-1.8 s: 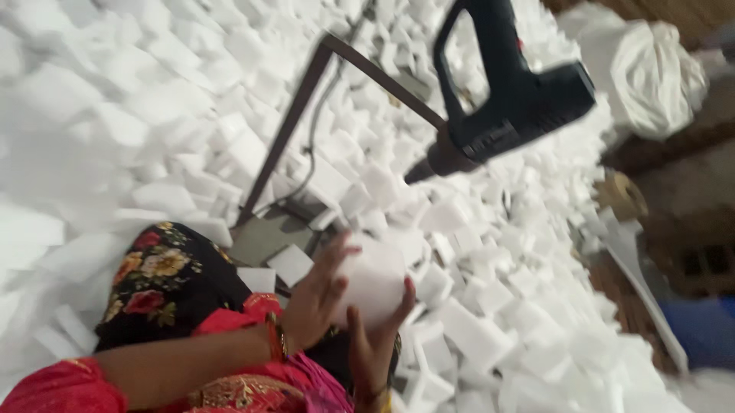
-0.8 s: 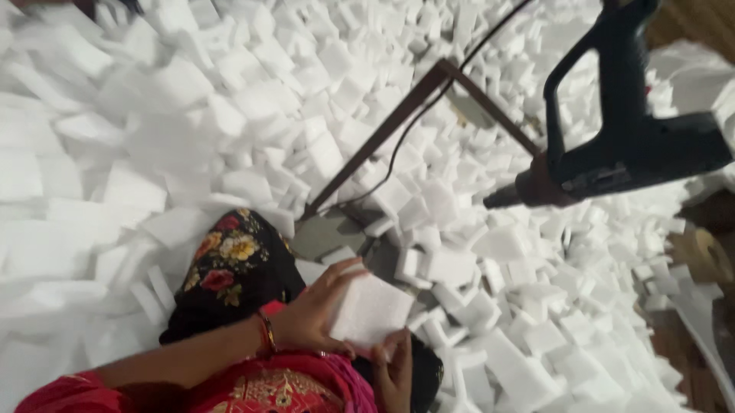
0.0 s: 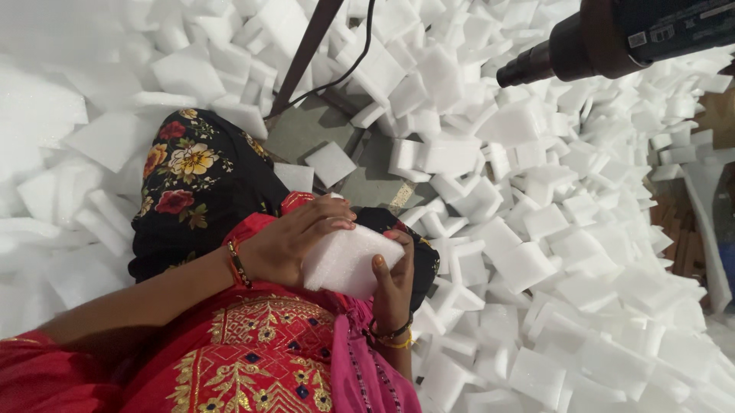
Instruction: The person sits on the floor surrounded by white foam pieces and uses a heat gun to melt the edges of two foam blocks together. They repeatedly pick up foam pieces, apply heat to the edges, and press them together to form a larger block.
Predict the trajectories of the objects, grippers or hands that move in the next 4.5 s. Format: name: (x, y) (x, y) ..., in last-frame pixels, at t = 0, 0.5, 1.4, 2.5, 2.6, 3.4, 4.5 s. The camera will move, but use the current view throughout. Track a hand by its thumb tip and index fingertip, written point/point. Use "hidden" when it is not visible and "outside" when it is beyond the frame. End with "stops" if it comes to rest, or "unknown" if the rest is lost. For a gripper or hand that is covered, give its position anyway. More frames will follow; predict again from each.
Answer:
white foam corner block: (349, 260) (573, 298) hidden hidden hidden hidden hidden
flat white foam square: (331, 164) (331, 164) (331, 164) (305, 192) (314, 197) (323, 196) (340, 223)
L-shaped white foam piece: (405, 159) (405, 159) (405, 159) (414, 201) (409, 202) (363, 230) (401, 263)
left hand: (323, 275)/(351, 226) (305, 264)/(326, 232) (222, 215)/(220, 201) (302, 198)/(298, 184) (309, 199)/(311, 186) (332, 218)/(330, 174) (350, 213)/(360, 177)
right hand: (375, 256)/(387, 236) (538, 327)/(563, 320) (321, 193)/(326, 181) (394, 230)/(402, 231) (383, 240)/(397, 241) (355, 237)/(380, 211) (345, 266)/(426, 231)

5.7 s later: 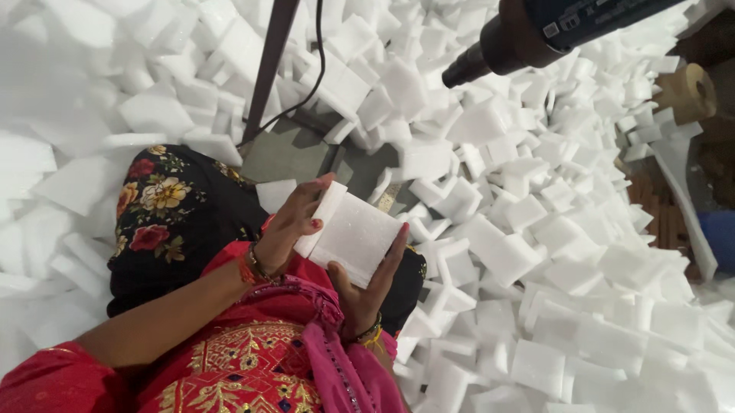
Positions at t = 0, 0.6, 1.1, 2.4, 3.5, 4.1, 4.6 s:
flat white foam square: (320, 218) (328, 224) (331, 227) (419, 104) (316, 228) (308, 232) (334, 229)
L-shaped white foam piece: (359, 237) (366, 243) (366, 242) (433, 135) (352, 235) (345, 245) (365, 238)
left hand: (319, 227)/(328, 185) (325, 238)/(340, 191) (331, 229)/(350, 188) (419, 70)/(439, 56) (340, 263)/(335, 180) (325, 225)/(335, 196) (326, 227)/(358, 178)
right hand: (330, 263)/(405, 231) (332, 274)/(410, 244) (339, 269)/(412, 240) (461, 127)/(473, 103) (351, 280)/(400, 219) (321, 272)/(391, 226) (346, 261)/(400, 231)

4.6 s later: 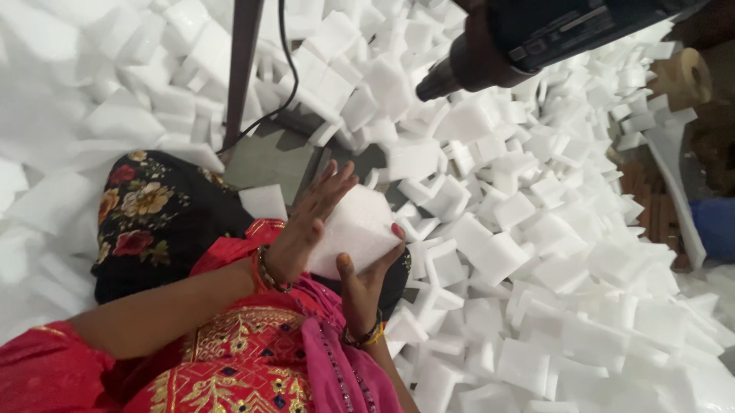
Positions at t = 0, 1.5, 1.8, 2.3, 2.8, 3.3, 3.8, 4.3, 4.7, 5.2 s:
flat white foam square: (327, 224) (335, 262) (323, 270) (370, 264) hidden hidden hidden hidden hidden hidden
L-shaped white foam piece: (358, 232) (375, 273) (356, 276) (397, 263) hidden hidden hidden hidden hidden hidden
flat white foam square: (263, 203) (263, 203) (263, 203) (263, 203) (285, 200) (286, 213) (288, 208) (266, 205) (270, 231) (278, 229)
L-shaped white foam piece: (374, 178) (374, 178) (374, 178) (374, 178) (374, 178) (384, 182) (320, 225) (294, 214) (294, 227) (250, 275)
left hand: (320, 221)/(350, 174) (326, 305)/(345, 270) (297, 285)/(316, 268) (267, 225)/(274, 227) (274, 205)/(273, 194) (268, 216)/(272, 203) (293, 212)/(288, 196) (279, 207)/(268, 192) (264, 208)/(290, 224) (301, 208)/(319, 230)
right hand: (340, 256)/(393, 226) (341, 295)/(395, 269) (318, 300)/(363, 269) (416, 276)/(430, 255) (421, 216)/(444, 195) (367, 195)/(374, 192) (349, 258)/(373, 242) (318, 254)/(359, 229) (315, 247)/(321, 230) (308, 295)/(286, 289)

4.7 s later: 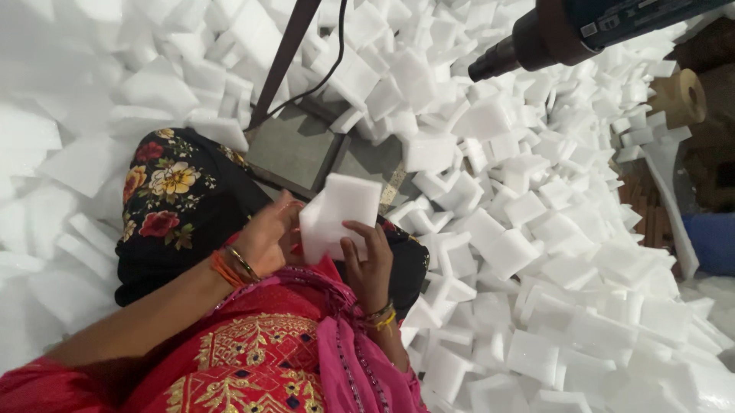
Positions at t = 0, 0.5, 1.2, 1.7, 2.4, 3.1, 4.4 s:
flat white foam square: (308, 218) (322, 217) (354, 216) (389, 222) (434, 227) (440, 87) (358, 224)
L-shaped white foam piece: (345, 216) (328, 265) (404, 235) (435, 242) (457, 244) (451, 125) (397, 231)
left hand: (287, 194)/(311, 212) (328, 195)/(342, 219) (340, 196)/(350, 162) (349, 192)/(363, 159) (348, 205)/(368, 164) (420, 30)/(444, 44) (358, 265)/(361, 180)
right hand: (340, 236)/(348, 218) (339, 284)/(322, 277) (344, 249)/(417, 216) (350, 253)/(424, 223) (354, 262)/(422, 228) (455, 116)/(460, 97) (357, 273)/(419, 223)

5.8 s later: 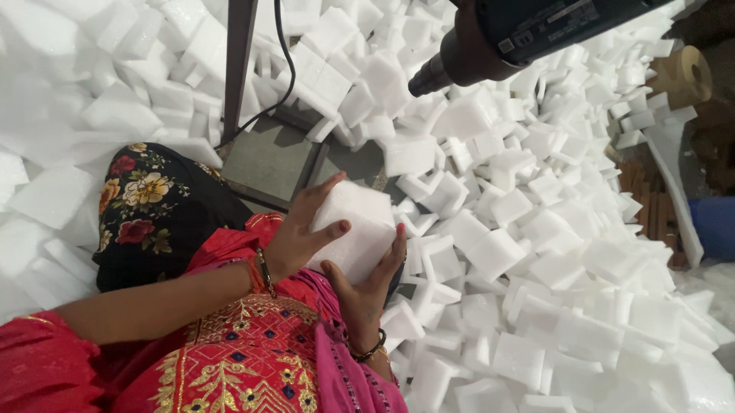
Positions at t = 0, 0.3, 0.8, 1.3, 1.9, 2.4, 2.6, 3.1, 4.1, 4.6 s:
flat white foam square: (327, 218) (330, 220) (390, 102) (383, 145) (343, 215) (311, 239) (303, 239) (333, 271) hidden hidden
L-shaped white foam piece: (358, 229) (362, 227) (419, 115) (410, 154) (372, 223) (341, 247) (334, 247) (359, 278) hidden hidden
L-shaped white foam piece: hidden hidden hidden hidden (316, 88) (316, 88) (316, 88) (316, 88) (316, 88) (324, 194)
left hand: (346, 226)/(340, 177) (325, 198)/(343, 170) (370, 62)/(395, 87) (381, 114)/(392, 91) (331, 231)/(344, 199) (330, 268)/(329, 198) (323, 259)/(323, 208) (296, 252)/(294, 219) unknown
right hand: (321, 267)/(403, 226) (329, 260)/(414, 229) (406, 123)/(458, 97) (389, 177)/(449, 150) (333, 263)/(401, 248) (333, 274)/(378, 232) (327, 271)/(368, 228) (386, 283)/(391, 263) (313, 146)/(317, 111) (342, 224)/(341, 211)

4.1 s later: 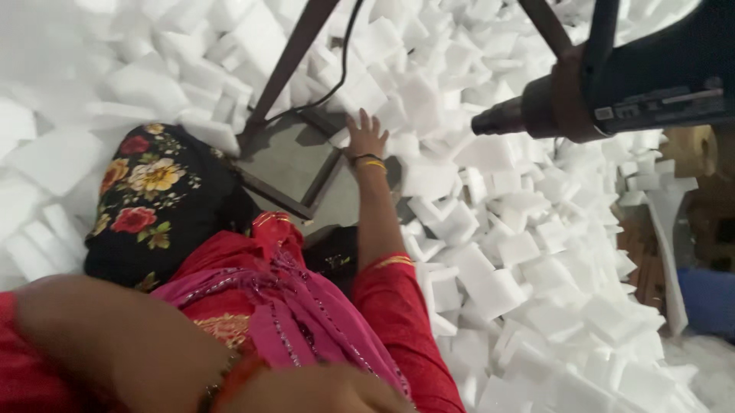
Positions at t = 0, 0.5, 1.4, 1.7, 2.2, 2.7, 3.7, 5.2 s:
L-shaped white foam piece: (358, 95) (353, 215) (372, 231) (361, 263) (364, 281) (361, 278) (391, 307) (455, 369)
flat white foam square: hidden (25, 118) (195, 154) (304, 220) (311, 228) (309, 226) (305, 264) (354, 258)
right hand: (340, 150)/(350, 115) (357, 236)/(359, 223) (403, 220)/(389, 212) (387, 243)/(389, 230) (343, 259)/(366, 256) (317, 281)/(361, 257) (332, 290)/(353, 286) (349, 318)/(431, 290)

